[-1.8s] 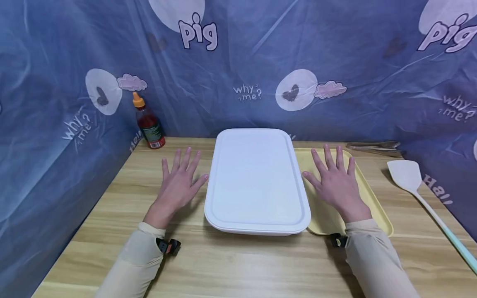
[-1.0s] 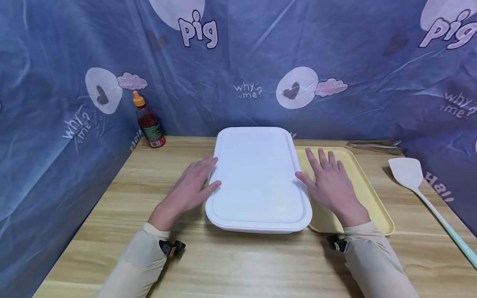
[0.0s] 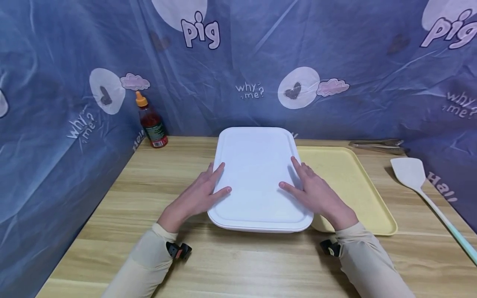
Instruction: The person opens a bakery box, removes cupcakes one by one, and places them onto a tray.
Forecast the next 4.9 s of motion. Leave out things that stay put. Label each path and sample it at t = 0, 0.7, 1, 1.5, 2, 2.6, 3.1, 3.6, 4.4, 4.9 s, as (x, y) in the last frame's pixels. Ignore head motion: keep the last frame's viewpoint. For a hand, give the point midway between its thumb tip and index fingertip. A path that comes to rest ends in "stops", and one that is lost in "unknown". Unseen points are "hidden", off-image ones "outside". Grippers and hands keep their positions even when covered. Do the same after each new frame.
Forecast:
white plastic box lid: (259, 174) (256, 170) (252, 167) (228, 165) (189, 175) (151, 189) (148, 202) (155, 201) stops
left hand: (231, 176) (229, 171) (224, 166) (196, 162) (153, 177) (116, 195) (114, 203) (122, 201) (128, 187) (182, 170)
right hand: (292, 170) (293, 166) (295, 160) (273, 163) (228, 169) (178, 183) (175, 196) (180, 196) (177, 186) (206, 145)

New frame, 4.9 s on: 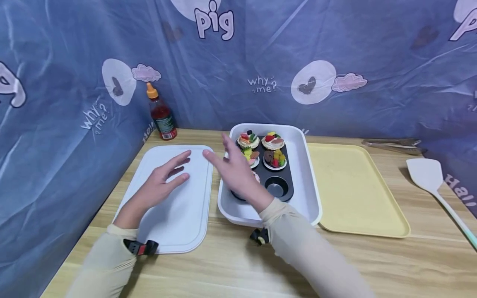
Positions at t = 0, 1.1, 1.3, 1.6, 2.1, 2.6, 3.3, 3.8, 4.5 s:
left hand: (193, 164) (228, 176) stops
right hand: (218, 141) (251, 131) (252, 132) (253, 133) (253, 134) stops

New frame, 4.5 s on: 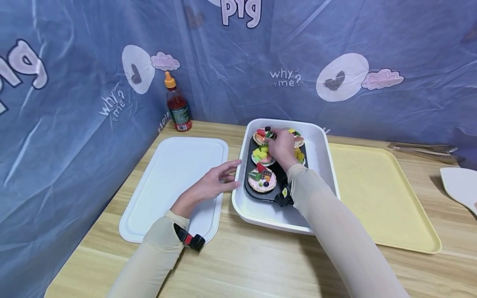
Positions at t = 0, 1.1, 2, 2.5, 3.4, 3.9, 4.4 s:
cupcake with red fruit, dark berry and green leaf: (264, 136) (263, 136) (264, 136) (263, 135) (266, 133) (270, 130) (273, 128)
right hand: (273, 134) (272, 134) (272, 134) (272, 133) (276, 129) (280, 125) (285, 123)

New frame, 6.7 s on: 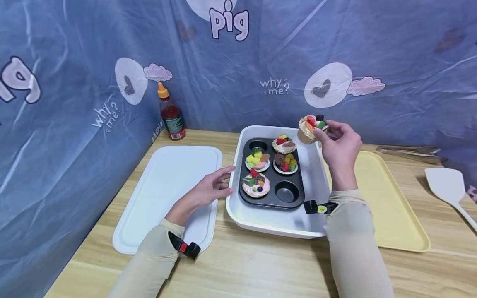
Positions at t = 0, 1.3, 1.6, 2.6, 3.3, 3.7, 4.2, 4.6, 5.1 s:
cupcake with red fruit, dark berry and green leaf: (312, 128) (342, 151) (338, 153) stops
right hand: (328, 124) (358, 147) (353, 150) (348, 152) (356, 145) (375, 134) (355, 121) (313, 119) (295, 127)

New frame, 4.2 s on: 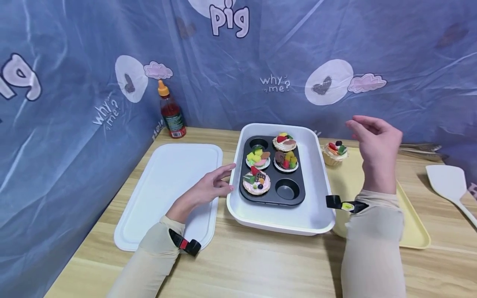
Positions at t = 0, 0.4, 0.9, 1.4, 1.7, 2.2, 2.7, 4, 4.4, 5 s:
right hand: (356, 118) (314, 117) (295, 125) (292, 133) (291, 136) stops

